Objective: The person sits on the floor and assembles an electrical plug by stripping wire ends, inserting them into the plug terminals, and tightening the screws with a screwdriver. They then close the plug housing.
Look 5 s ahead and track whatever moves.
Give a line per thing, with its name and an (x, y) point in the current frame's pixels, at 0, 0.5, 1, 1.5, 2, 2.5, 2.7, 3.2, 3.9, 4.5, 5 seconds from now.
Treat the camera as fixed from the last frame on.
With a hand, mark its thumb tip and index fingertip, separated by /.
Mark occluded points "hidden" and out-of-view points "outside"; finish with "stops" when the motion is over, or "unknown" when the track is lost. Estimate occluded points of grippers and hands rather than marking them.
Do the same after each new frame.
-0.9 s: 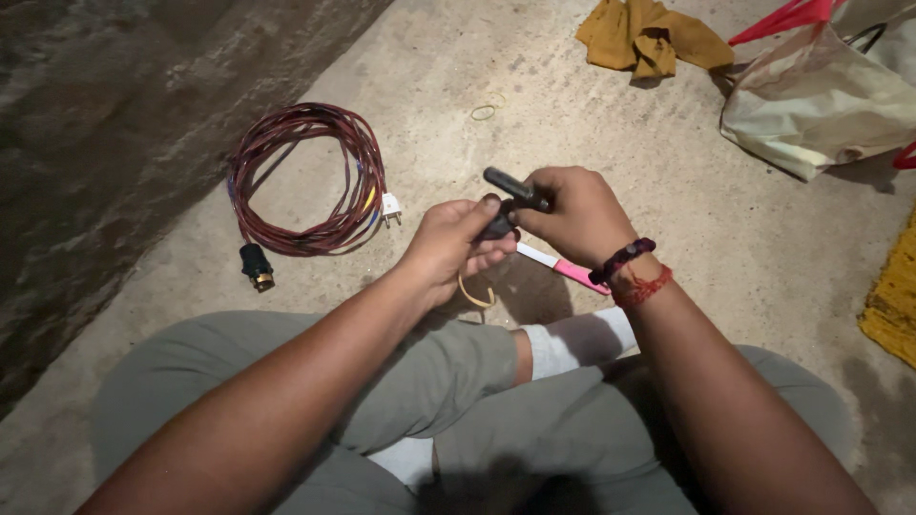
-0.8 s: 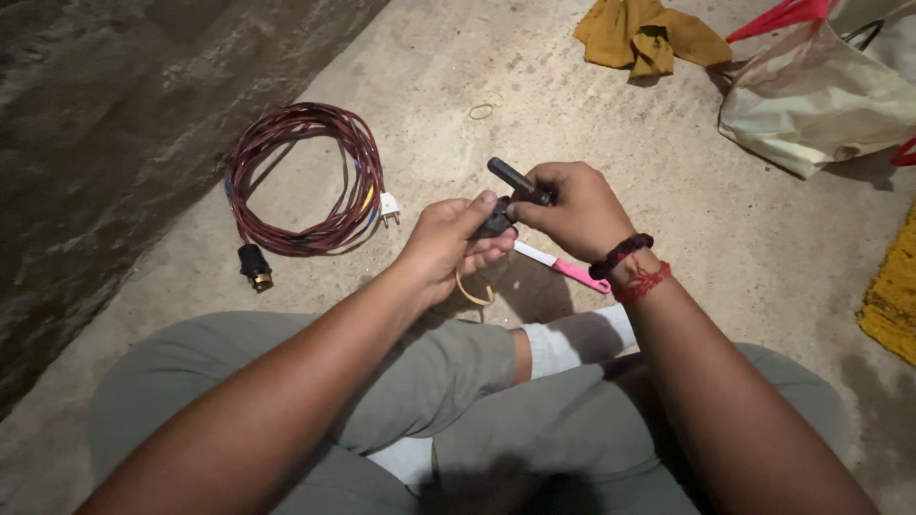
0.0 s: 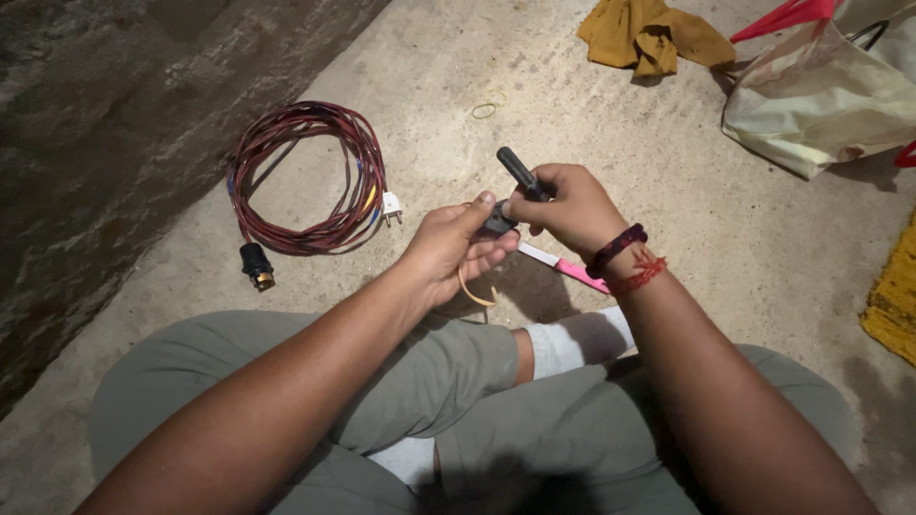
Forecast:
black plug with beige wire: (497, 219) (496, 218) (476, 188) (448, 165) (455, 168) (459, 172) (461, 172) (462, 173) (463, 177) (464, 181) (464, 185)
black and orange screwdriver: (531, 185) (530, 188) (642, 137) (542, 188) (545, 186) (544, 184) (545, 185) (543, 186) (541, 189) (540, 191) (540, 198)
left hand: (486, 195)/(506, 218) (485, 195)/(505, 216) (462, 168)/(479, 179) (427, 149)/(453, 159) (436, 150)/(459, 162) (441, 153)/(462, 168) (442, 154)/(462, 170) (444, 155)/(461, 170) (448, 158)/(461, 174) (452, 162)/(463, 178) (454, 165)/(462, 183)
right hand: (506, 208)/(515, 206) (508, 206)/(518, 207) (624, 143)/(621, 125) (558, 207)/(551, 178) (564, 204)/(549, 183) (565, 205)/(547, 186) (565, 206)/(546, 186) (565, 207)/(547, 186) (561, 210)/(544, 190) (558, 211)/(538, 193) (544, 208)/(550, 201)

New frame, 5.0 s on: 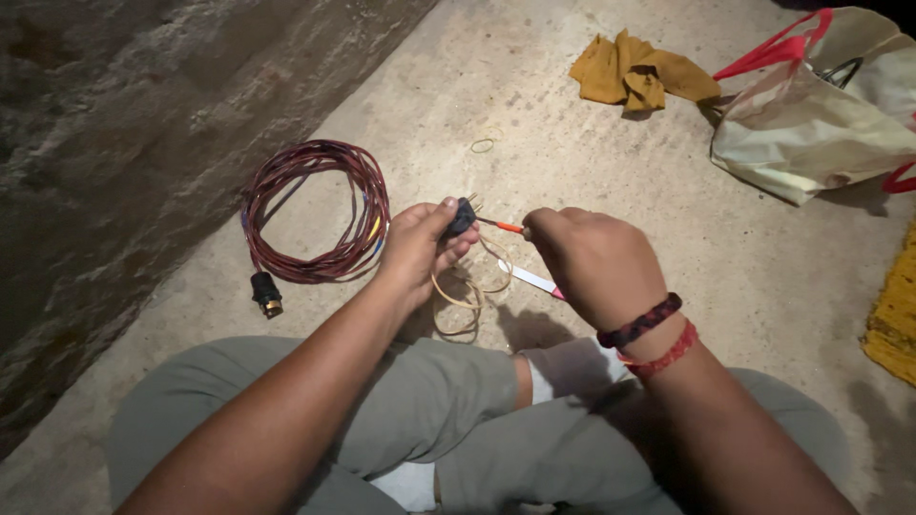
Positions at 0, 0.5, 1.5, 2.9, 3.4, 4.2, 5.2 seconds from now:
black and orange screwdriver: (527, 232) (531, 234) (527, 243) (532, 236) (529, 241) (521, 247) (505, 251)
right hand: (531, 241)/(537, 234) (531, 246)/(546, 238) (525, 254)/(539, 238) (524, 246)/(543, 239) (522, 250)/(538, 244) (512, 254)/(531, 254) (508, 260)/(505, 251)

